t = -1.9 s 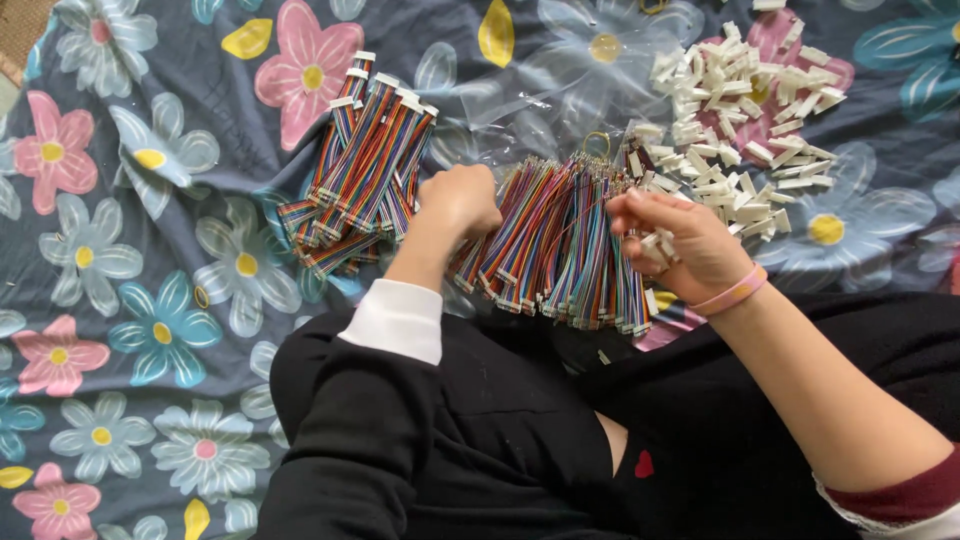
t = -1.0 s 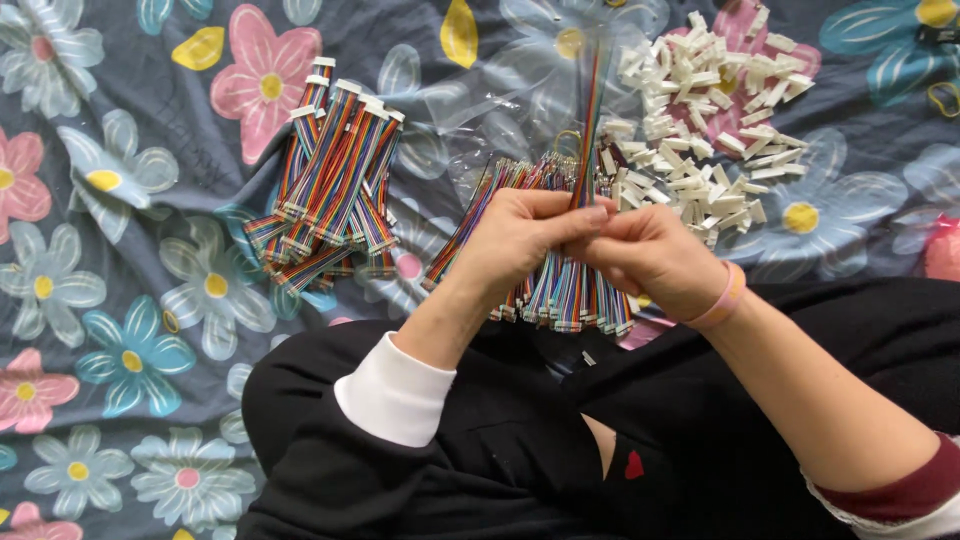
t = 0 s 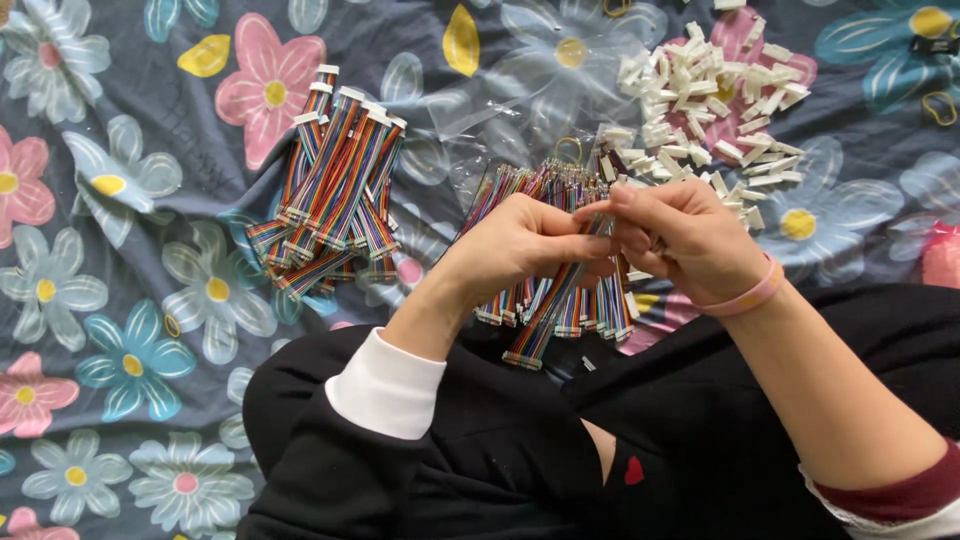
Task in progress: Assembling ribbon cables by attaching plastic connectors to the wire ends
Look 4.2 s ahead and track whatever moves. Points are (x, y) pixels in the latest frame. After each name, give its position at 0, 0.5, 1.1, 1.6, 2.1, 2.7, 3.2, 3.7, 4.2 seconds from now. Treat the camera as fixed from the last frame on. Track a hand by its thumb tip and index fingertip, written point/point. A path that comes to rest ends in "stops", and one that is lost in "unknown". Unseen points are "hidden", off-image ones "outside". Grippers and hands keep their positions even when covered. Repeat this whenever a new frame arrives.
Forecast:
rainbow ribbon cable: (562, 285) (570, 288) (571, 287) (569, 287) (569, 288) (565, 297) (571, 243) (538, 248) (529, 269)
white plastic connector: hidden hidden hidden hidden hidden hidden hidden (591, 229) (603, 248)
handful of white plastic connectors: (657, 245) (664, 254) (656, 248) (656, 247) (656, 248) (649, 251) (644, 253) (646, 260) hidden
left hand: (619, 249)/(625, 245) (615, 254)/(622, 246) (624, 252)/(631, 248) (613, 253)/(620, 249) (606, 253)/(613, 251) (626, 255)/(632, 253) (597, 224)/(600, 236) (585, 225)/(589, 235) (590, 259)/(597, 265)
right hand: (617, 191)/(589, 208) (612, 197)/(586, 215) (614, 204)/(601, 216) (609, 207)/(608, 233) (609, 197)/(624, 251) (605, 210)/(600, 222) (621, 182)/(593, 204) (604, 231)/(591, 218) (606, 243)/(593, 237)

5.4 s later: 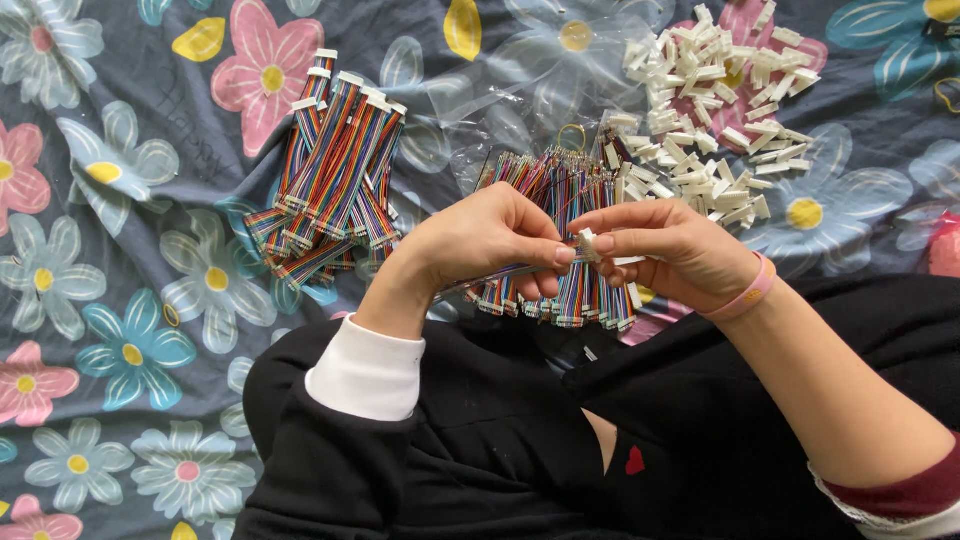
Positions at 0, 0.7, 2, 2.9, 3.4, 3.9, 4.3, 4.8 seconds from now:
rainbow ribbon cable: (510, 270) (506, 276) (509, 274) (497, 252) (509, 252) (504, 259) stops
left hand: (569, 264)/(570, 271) (572, 269)/(571, 277) (569, 266)/(566, 274) (565, 246)/(567, 261) (557, 225)/(562, 240) (559, 237)/(563, 238) (553, 234)/(558, 241) (557, 233)/(558, 245)

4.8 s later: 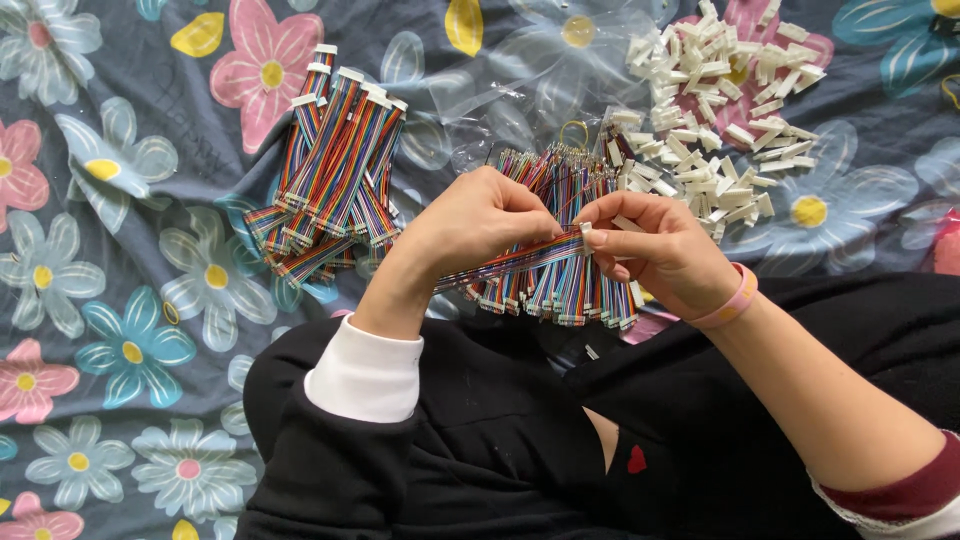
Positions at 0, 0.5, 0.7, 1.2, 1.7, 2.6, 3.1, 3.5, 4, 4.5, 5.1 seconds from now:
rainbow ribbon cable: (507, 262) (506, 264) (508, 264) (498, 262) (485, 248) (494, 251) (493, 250) (349, 164) (335, 127) stops
rainbow ribbon cable: hidden hidden hidden hidden hidden hidden hidden hidden (454, 234) (536, 264) (597, 121)
white plastic connector: (586, 237) (587, 238) (584, 239) (583, 237) (582, 242) (586, 228) (585, 227) (483, 154) (349, 56) stops
handful of white plastic connectors: (627, 225) (628, 225) (627, 228) (628, 228) (627, 236) (626, 230) (622, 229) (632, 239) (616, 262) hidden hidden
left hand: (557, 232)/(558, 244) (553, 235)/(554, 247) (554, 229)/(557, 243) (561, 235)/(563, 245) (566, 241)/(576, 240) (573, 239)/(568, 242) (564, 231)/(557, 235) (457, 203)/(445, 197) (469, 217)/(454, 226) (531, 195)/(529, 237) (591, 214)/(600, 226)
right hand: (590, 238)/(582, 226) (590, 240)/(580, 227) (587, 241)/(579, 229) (587, 237)/(579, 225) (581, 244)/(580, 232) (588, 228)/(583, 217) (587, 227)/(581, 218) (611, 183)/(587, 197) (582, 217)/(564, 228) (549, 297)/(548, 327) (579, 231)/(571, 237)

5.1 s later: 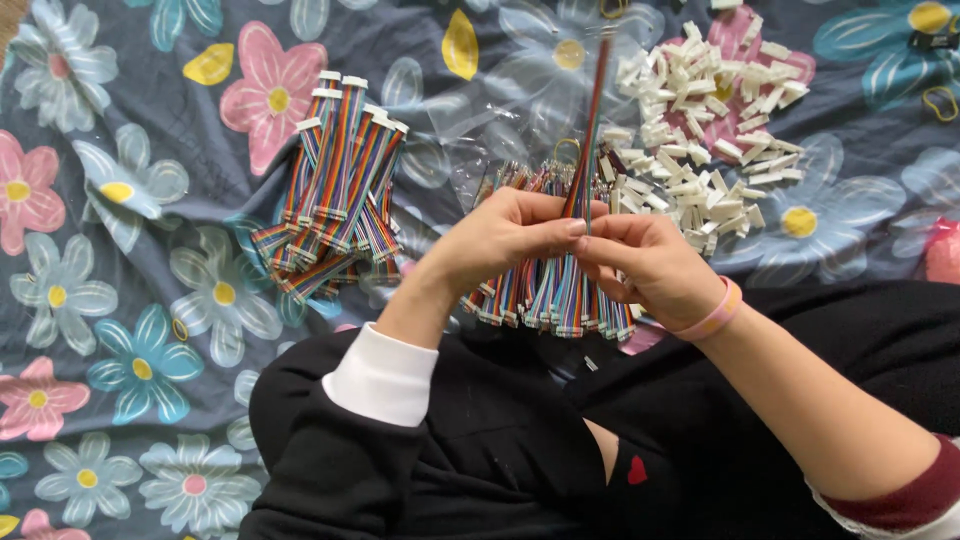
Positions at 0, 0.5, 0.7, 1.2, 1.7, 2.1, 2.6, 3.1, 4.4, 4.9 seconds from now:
rainbow ribbon cable: (590, 138) (551, 157) (530, 165) (521, 204) (544, 280) (546, 276) (541, 275) (542, 273) (539, 280) (534, 284)
left hand: (586, 226)/(596, 238) (584, 205)/(587, 203) (568, 182)/(563, 186) (508, 131)/(523, 124) (603, 234)/(598, 254) (605, 228)/(609, 241) (601, 224)/(607, 231) (599, 224)/(607, 232) (602, 233)/(606, 242) (601, 236)/(605, 245)
right hand: (576, 242)/(568, 249) (569, 256)/(569, 266) (566, 260)/(566, 273) (549, 291)/(576, 310) (580, 219)/(580, 214) (608, 197)/(600, 198) (609, 195)/(602, 194) (606, 202)/(607, 196) (605, 204)/(593, 197) (599, 207)/(591, 200)

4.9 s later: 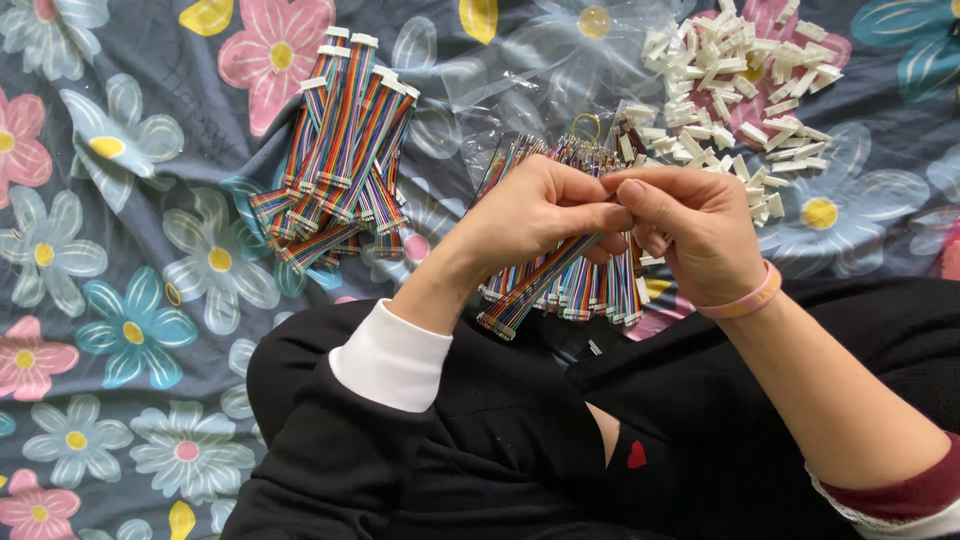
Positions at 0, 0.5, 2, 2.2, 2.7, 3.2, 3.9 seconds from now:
rainbow ribbon cable: (552, 266) (557, 255) (559, 254) (557, 254) (571, 239) (561, 205) (536, 236)
white plastic connector: hidden hidden hidden hidden hidden (640, 198) (614, 220)
handful of white plastic connectors: hidden (666, 233) (669, 233) (666, 240) (648, 230) (633, 221) hidden
left hand: (628, 218)/(630, 227) (624, 216)/(625, 217) (627, 216)/(630, 215) (622, 214)/(623, 216) (632, 202)/(635, 213) (613, 170)/(621, 179) (598, 233)/(605, 234)
right hand: (625, 187)/(616, 180) (645, 169)/(631, 192) (645, 174)/(634, 222) (658, 163)/(627, 207) (650, 163)/(634, 173) (633, 206)/(617, 170) (617, 223)/(596, 202)

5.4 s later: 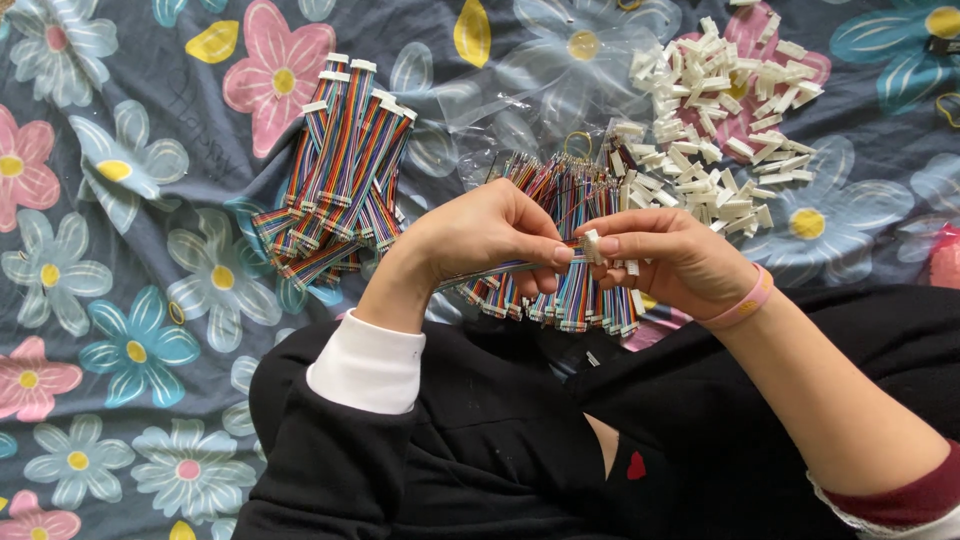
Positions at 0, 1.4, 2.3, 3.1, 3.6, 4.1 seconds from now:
rainbow ribbon cable: (510, 267) (499, 261) (493, 260) (474, 247) (328, 166) (328, 166)
white plastic connector: (591, 246) (583, 245) (580, 249) (562, 217) (339, 99) (339, 99)
handful of white plastic connectors: (627, 266) hidden hidden (615, 259) (626, 254) (606, 273)
left hand: (569, 265)/(571, 270) (572, 265)/(568, 278) (563, 257)/(565, 279) (550, 221)/(547, 229) (484, 229)/(471, 217) (493, 234)/(484, 236)
right hand: (605, 245)/(587, 231) (591, 246)/(582, 238) (579, 252)/(576, 244) (584, 225)/(577, 218) (597, 210)/(584, 220) (574, 236)/(559, 244)

